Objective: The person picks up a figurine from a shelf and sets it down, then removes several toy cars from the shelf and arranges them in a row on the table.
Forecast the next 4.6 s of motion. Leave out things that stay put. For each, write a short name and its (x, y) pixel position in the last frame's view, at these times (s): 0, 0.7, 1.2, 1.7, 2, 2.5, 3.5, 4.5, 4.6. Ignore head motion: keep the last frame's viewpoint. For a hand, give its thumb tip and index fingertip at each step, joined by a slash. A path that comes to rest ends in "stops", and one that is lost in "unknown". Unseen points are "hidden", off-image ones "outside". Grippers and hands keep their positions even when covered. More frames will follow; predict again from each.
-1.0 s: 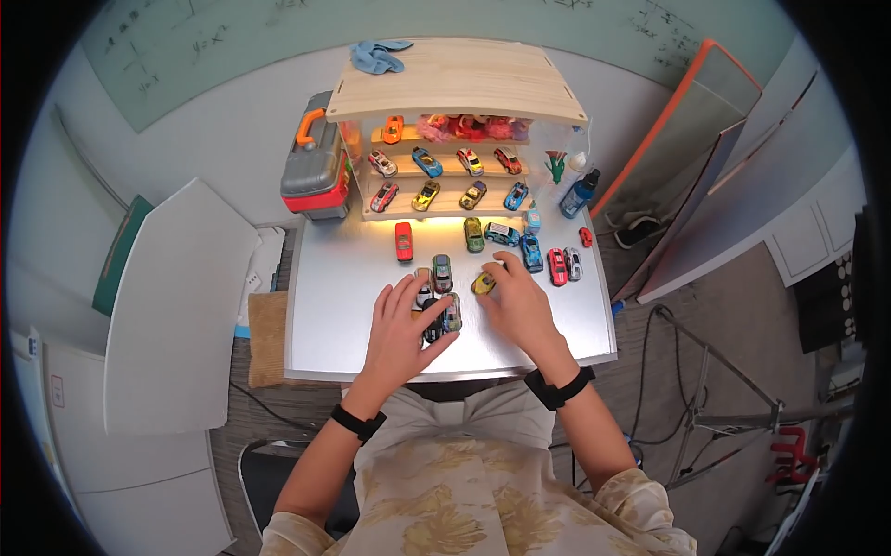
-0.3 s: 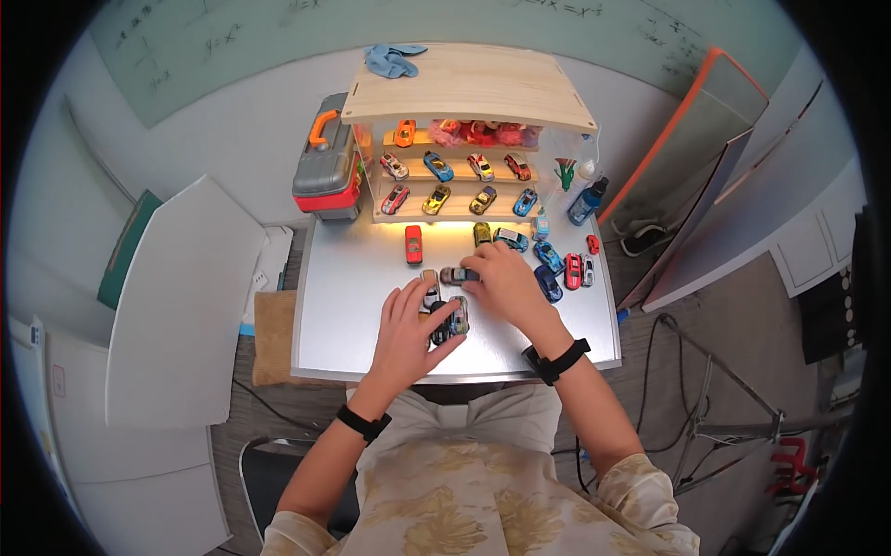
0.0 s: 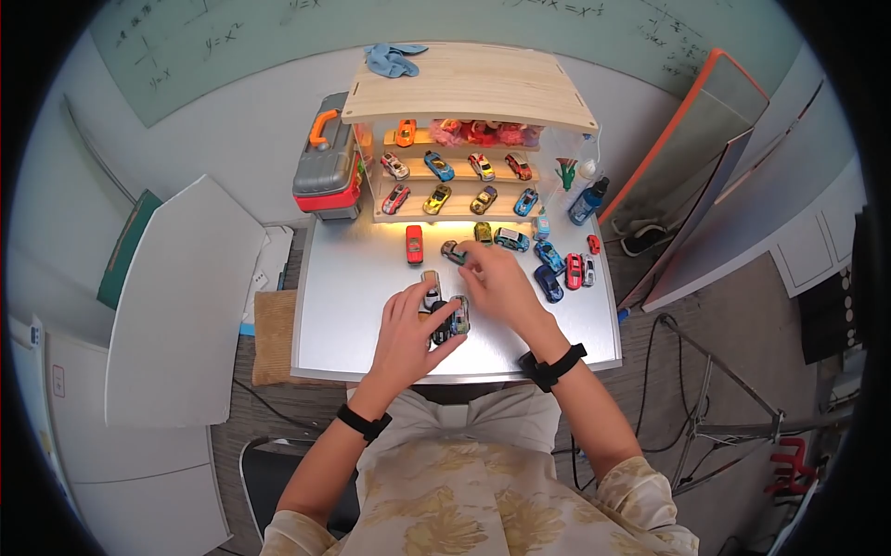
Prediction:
yellow toy car: hidden hidden (491, 295) (508, 258) stops
dark gray-green toy car: (455, 253) (433, 238) stops
white and tan toy car: (432, 288) (457, 257) (458, 258) (458, 258) (458, 254) (459, 246) (462, 233) stops
left hand: (460, 339)/(458, 305) (460, 340)/(455, 305) (462, 342)/(444, 293) (462, 342)/(437, 289) (462, 342)/(435, 289) (459, 341)/(431, 287) (424, 265)/(398, 226) (409, 259)/(391, 227) (412, 261)/(392, 225)
right hand: (468, 279)/(462, 259) (462, 274)/(466, 255) (499, 305)/(497, 283) (499, 289)/(497, 270) (460, 264)/(464, 242) (442, 250)/(441, 232) (466, 327)/(475, 298) (465, 333)/(475, 297) (464, 336)/(474, 298)

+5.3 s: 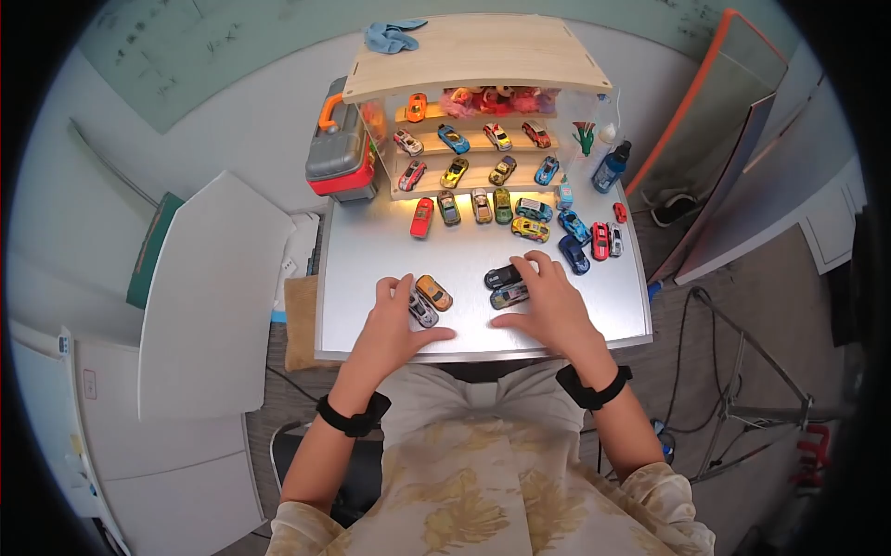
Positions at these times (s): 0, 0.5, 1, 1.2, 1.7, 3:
red toy car: (422, 218) (422, 218) (422, 218) (422, 218) (422, 218) (422, 265)
silver toy car: (422, 310) (449, 291) (474, 287) (477, 276) stops
orange toy car: (434, 292) (432, 290) (454, 295) (458, 278) stops
black toy car: (503, 277) (521, 285) (511, 294) (514, 280) (515, 276) (515, 272)
gray patterned toy car: (510, 295) (505, 280) (493, 286) (495, 277) stops
left hand: (447, 334)/(414, 278) (455, 317)/(446, 267) (469, 321)/(468, 272) (472, 302)/(473, 261) (473, 299)/(473, 253) (430, 292)/(430, 239)
right hand: (501, 318)/(514, 262) (500, 303)/(510, 262) (501, 322)/(498, 271) (503, 305)/(501, 259) (500, 302)/(504, 251) (579, 272)/(588, 251)

